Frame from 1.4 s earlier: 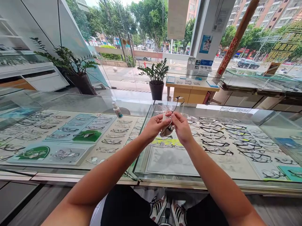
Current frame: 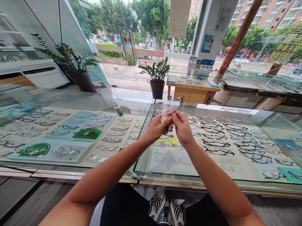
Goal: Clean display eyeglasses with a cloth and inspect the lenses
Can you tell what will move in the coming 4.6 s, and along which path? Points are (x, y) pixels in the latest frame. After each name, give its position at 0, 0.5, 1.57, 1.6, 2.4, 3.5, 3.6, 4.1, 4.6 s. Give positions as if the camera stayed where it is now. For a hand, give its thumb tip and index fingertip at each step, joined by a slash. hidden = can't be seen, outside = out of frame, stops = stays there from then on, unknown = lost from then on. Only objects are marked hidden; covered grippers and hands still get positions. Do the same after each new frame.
black-framed eyeglasses: (174, 113) (175, 112) (171, 114) (171, 114) (169, 119) (168, 112) stops
beige cleaning cloth: (165, 119) (167, 121) (166, 120) (166, 120) (164, 116) (162, 111) stops
left hand: (174, 117)/(174, 117) (175, 121)/(176, 114) (170, 112)/(174, 115) (169, 112)/(174, 115) (162, 107)/(169, 113) (171, 118)/(169, 112) (170, 117)/(169, 111) (171, 119)/(168, 115) (169, 119)/(166, 111)
right hand: (172, 113)/(168, 117) (174, 113)/(175, 114) (171, 114)/(173, 117) (171, 114)/(174, 117) (169, 119)/(170, 122) stops

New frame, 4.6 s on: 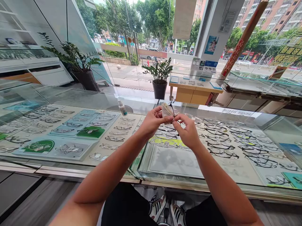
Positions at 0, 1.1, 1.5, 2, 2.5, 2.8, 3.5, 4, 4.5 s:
left hand: (174, 119)/(170, 111) (176, 117)/(174, 112) (175, 118)/(174, 110) (174, 118)/(171, 110) (172, 116)/(170, 111) (172, 114)/(169, 115) (166, 112)/(165, 117) (169, 114)/(168, 113) (172, 117)/(168, 116)
right hand: (173, 121)/(174, 125) (174, 120)/(176, 123) (174, 121)/(176, 125) (173, 119)/(172, 122) (170, 121)/(167, 116) (168, 123)/(166, 119) (171, 122)/(170, 123) (172, 122)/(173, 126) (170, 125)/(168, 123)

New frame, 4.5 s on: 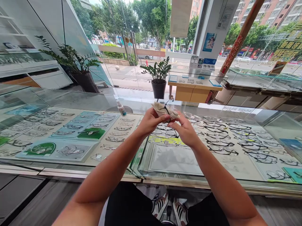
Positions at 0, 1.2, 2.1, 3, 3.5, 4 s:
black-framed eyeglasses: (168, 112) (169, 110) (169, 108) (170, 105) stops
beige cleaning cloth: (164, 110) (156, 111) (148, 108) stops
left hand: (170, 116)/(166, 115) (175, 124)/(162, 99) (167, 111)/(152, 97) (166, 110)/(153, 96) stops
right hand: (169, 124)/(167, 122) (179, 115)/(179, 118) (175, 116)/(184, 103) (176, 113)/(185, 102) stops

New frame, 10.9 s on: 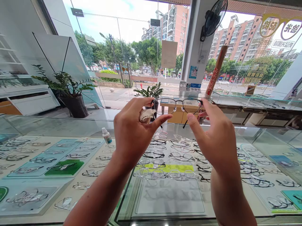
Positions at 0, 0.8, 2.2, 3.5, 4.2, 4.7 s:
black-framed eyeglasses: (179, 105) (179, 106) (179, 106) (176, 104) (178, 97) (173, 97)
left hand: (173, 115)/(157, 102) (174, 116)/(156, 104) (174, 117)/(157, 104) (167, 114)/(153, 98) (167, 109)/(146, 85) (166, 105)/(146, 82)
right hand: (190, 114)/(196, 98) (189, 114)/(194, 100) (188, 114)/(194, 101) (187, 114)/(195, 98) (186, 108)/(195, 86) (187, 108)/(200, 82)

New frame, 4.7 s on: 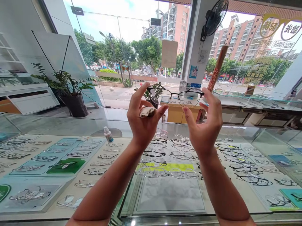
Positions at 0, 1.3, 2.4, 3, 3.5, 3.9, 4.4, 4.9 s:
black-framed eyeglasses: (176, 97) (180, 104) (185, 120) (189, 159) (185, 150) (186, 152) (186, 155) hidden
beige cleaning cloth: (147, 112) (151, 115) (162, 121) (177, 173) (183, 150) (186, 158) (192, 171) (199, 187)
left hand: (168, 104)/(149, 82) (171, 106)/(156, 90) (184, 124)/(174, 100) (193, 170)/(188, 171) (179, 153)/(180, 154) (181, 157)/(180, 158) (182, 158)/(181, 159) (196, 191)/(199, 191)
right hand: (188, 108)/(202, 82) (215, 104)/(203, 92) (188, 126)/(188, 127) (191, 178)/(187, 170) (232, 198)/(252, 221) outside outside outside

